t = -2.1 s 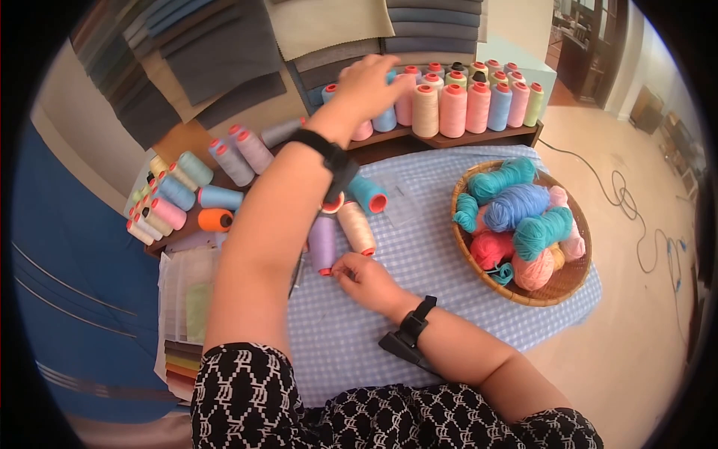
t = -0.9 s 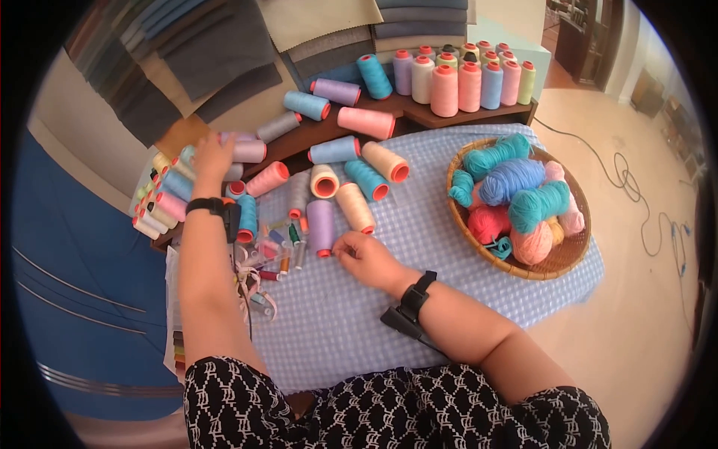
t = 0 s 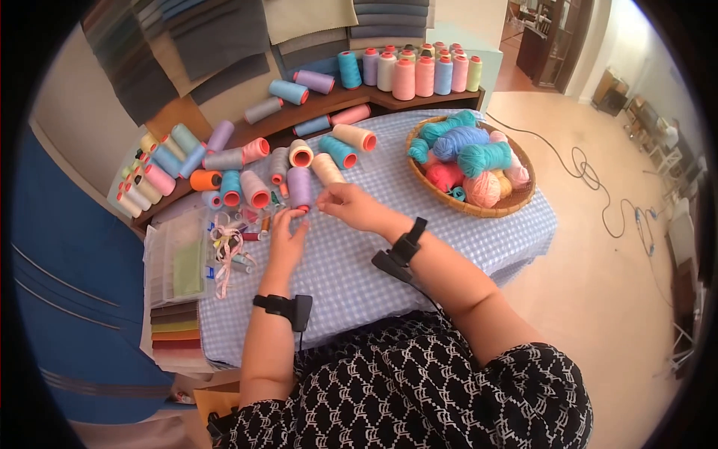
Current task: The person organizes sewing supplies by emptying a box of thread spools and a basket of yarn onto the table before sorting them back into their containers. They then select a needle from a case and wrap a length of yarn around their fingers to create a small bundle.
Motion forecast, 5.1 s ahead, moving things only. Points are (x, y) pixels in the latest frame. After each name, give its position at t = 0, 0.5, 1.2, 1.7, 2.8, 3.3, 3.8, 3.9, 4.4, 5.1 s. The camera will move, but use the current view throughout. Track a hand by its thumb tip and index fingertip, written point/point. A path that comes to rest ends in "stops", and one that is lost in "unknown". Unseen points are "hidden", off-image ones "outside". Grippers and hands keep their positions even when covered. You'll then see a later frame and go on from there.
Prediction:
round wicker basket: (471, 166) (471, 166) (467, 167) (407, 126) (372, 108) (437, 108) (437, 120) (440, 122) (439, 127) (498, 100)
yellow yarn skein: (503, 184) (503, 184) (503, 184) (503, 184) (503, 184) (503, 184) (503, 184) (503, 184) (430, 247) (358, 218)
left hand: (306, 223)/(300, 213) (304, 225)/(299, 213) (300, 218)/(296, 210) (378, 214)/(315, 151) (372, 161)/(320, 121) (409, 177)/(412, 137) (394, 193)/(397, 161) (392, 186)/(395, 157) (452, 297)/(460, 257) (359, 242)/(355, 207)
right hand: (322, 209)/(321, 207) (513, 157)/(525, 142) (507, 201)/(496, 203) (425, 181)/(435, 155) (421, 154)/(440, 117) (494, 149)/(505, 123) (494, 155)/(496, 141) (496, 155)/(497, 144) (493, 155)/(498, 144) (528, 151)/(524, 148)

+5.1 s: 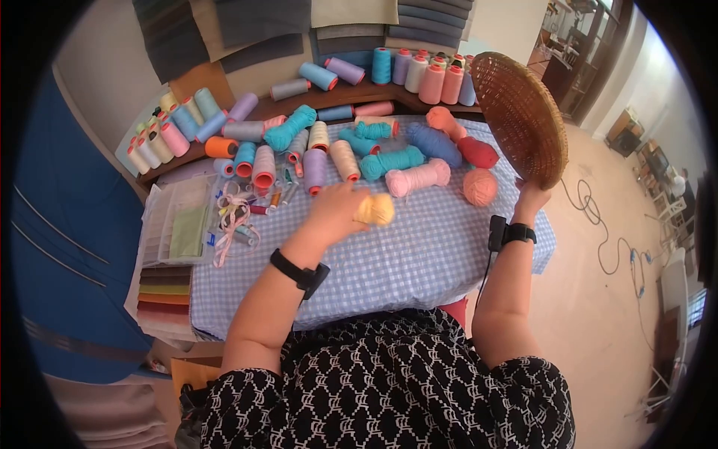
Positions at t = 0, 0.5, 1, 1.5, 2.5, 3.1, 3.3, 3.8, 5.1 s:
round wicker basket: (518, 119) (487, 88) (360, 210) (350, 254) (360, 263) stops
yellow yarn skein: (368, 209) (305, 215) (252, 213) (287, 214) (367, 301) (353, 262) (353, 262) (353, 262) (357, 269)
peach yarn ball: (480, 186) (480, 186) (480, 186) (480, 186) (480, 186) (480, 187) (478, 185) (447, 171) hidden
left hand: (368, 230)/(370, 195) (302, 238)/(290, 204) (257, 231)/(241, 213) (275, 243)/(258, 208) (355, 317)/(371, 284) (279, 209)/(285, 199) (287, 214)/(297, 206) (288, 217)/(296, 211) (289, 224)/(297, 213)
right hand: (539, 171)/(536, 169) (522, 152)/(516, 148) (438, 211)/(434, 208) (415, 223)/(419, 244) (435, 249)/(431, 224) (476, 188)/(496, 167) (464, 190)/(491, 168) (438, 195)/(455, 144) (361, 270)/(342, 239)

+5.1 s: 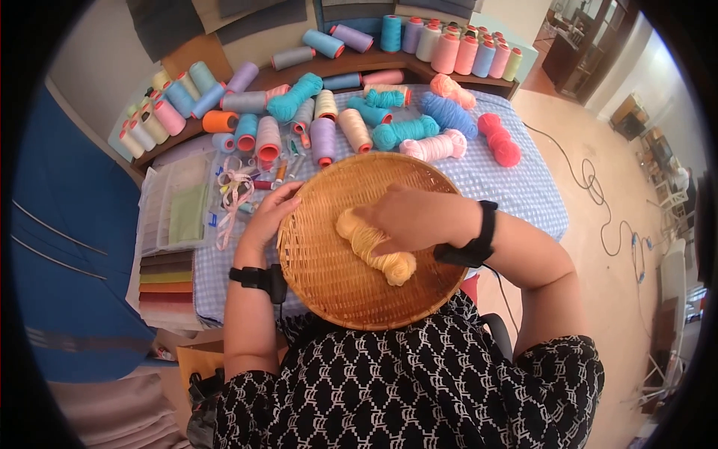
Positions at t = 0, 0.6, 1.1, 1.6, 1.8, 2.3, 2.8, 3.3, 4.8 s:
yellow yarn skein: (376, 246) (370, 283) (377, 270) stops
hot pink yarn skein: (499, 139) (499, 139) (502, 141) (505, 117) (484, 94) (353, 171) (348, 190) (347, 202) (353, 197)
tiny teal yarn bundle: hidden hidden hidden (487, 135) (487, 135) (487, 135) (487, 135) (487, 135) (466, 134)
right hand: (380, 247)/(359, 213) (386, 285)/(339, 281) (475, 124)/(478, 90) (503, 129)/(515, 123) (491, 107)/(494, 92) (382, 185)/(359, 150) (355, 209)/(331, 175) (352, 234)/(334, 187) (465, 129)/(460, 122)

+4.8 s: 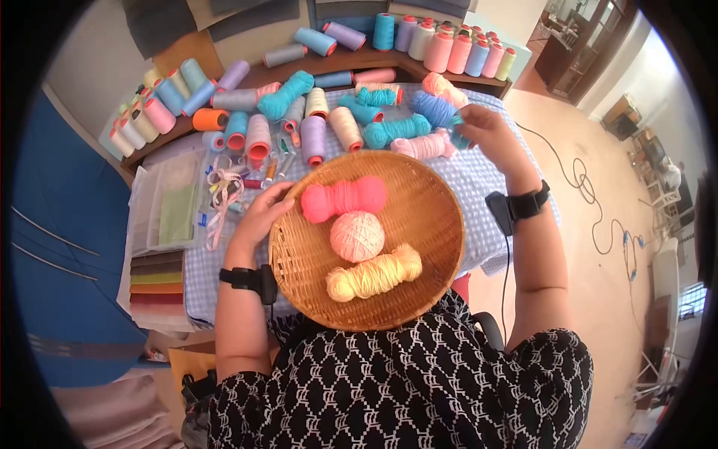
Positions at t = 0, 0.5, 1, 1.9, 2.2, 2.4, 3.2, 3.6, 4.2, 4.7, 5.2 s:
light pink yarn skein: (423, 146) (423, 146) (421, 146) (416, 191) (414, 213) (412, 212) (428, 216) stops
teal yarn skein: (397, 131) (397, 131) (397, 131) (397, 131) (397, 131) (397, 131) (392, 133) (405, 102) (389, 207) (396, 205) (396, 205)
tiny teal yarn bundle: (459, 134) (392, 232) (392, 232) (392, 232) (392, 232) (392, 232) (392, 232) (392, 232) hidden hidden hidden
right hand: (458, 129)/(453, 122) (407, 221)/(394, 207) (435, 154)/(425, 128) (408, 184)/(420, 145) (404, 202)/(406, 173) (406, 200)/(401, 174) (408, 147)/(396, 118) (403, 116)/(414, 106) (388, 214)/(379, 154) (443, 123)/(435, 112) (414, 166)/(394, 156)

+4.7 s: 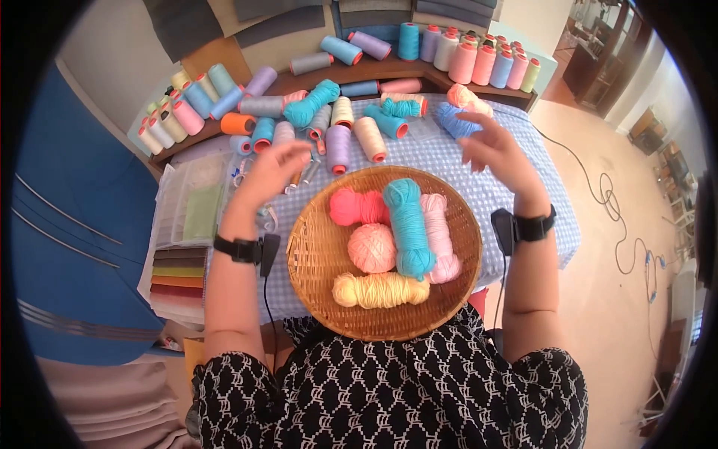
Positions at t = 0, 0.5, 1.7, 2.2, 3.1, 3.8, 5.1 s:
round wicker basket: (385, 254) (389, 246) (399, 246) (402, 246) (401, 238) (403, 238) (395, 238)
teal yarn skein: (312, 103) (315, 100) (344, 222) (339, 222) (319, 212) stops
blue yarn skein: (455, 121) (455, 121) (455, 121) (455, 121) (472, 133) (480, 111) (368, 216)
left hand: (307, 157)/(312, 149) (315, 114)/(306, 93) (351, 236)/(344, 192) (350, 243)/(348, 201) (462, 130)/(479, 111) (470, 128)/(487, 98) (388, 243)/(387, 200)
right hand: (461, 141)/(455, 129) (432, 182)/(414, 171) (447, 188)/(428, 172) (448, 188)/(429, 173) (447, 157)/(430, 163) (444, 173)/(427, 162) (443, 168)/(428, 160)

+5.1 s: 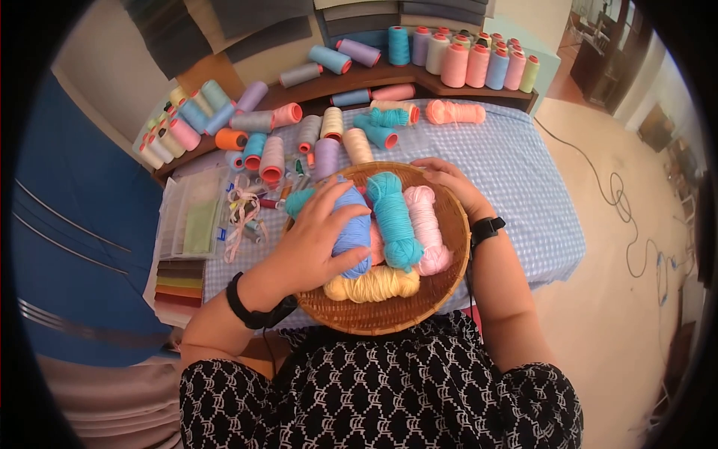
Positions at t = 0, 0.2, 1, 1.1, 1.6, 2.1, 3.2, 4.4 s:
round wicker basket: (376, 248) (376, 248) (376, 247) (374, 247) (373, 247) (373, 248) (373, 248) (499, 160)
blue yarn skein: (349, 226) (338, 227) (331, 232) stops
peach yarn skein: (454, 112) (454, 112) (452, 111) (452, 111) (448, 103) (370, 230) (387, 228) (387, 228)
left hand: (362, 253)/(361, 210) (345, 251)/(341, 192) (290, 217)/(296, 201) (292, 219)/(299, 201) (294, 219)/(299, 199) (293, 217)/(299, 199) (290, 212)/(301, 199) (286, 212)/(309, 208)
right hand: (427, 174)/(413, 166) (428, 173)/(414, 166) (461, 126)/(458, 98) (459, 125)/(455, 97) (441, 111)/(458, 98) (370, 238)/(370, 179) (455, 224)/(443, 211) (556, 195)/(549, 196)

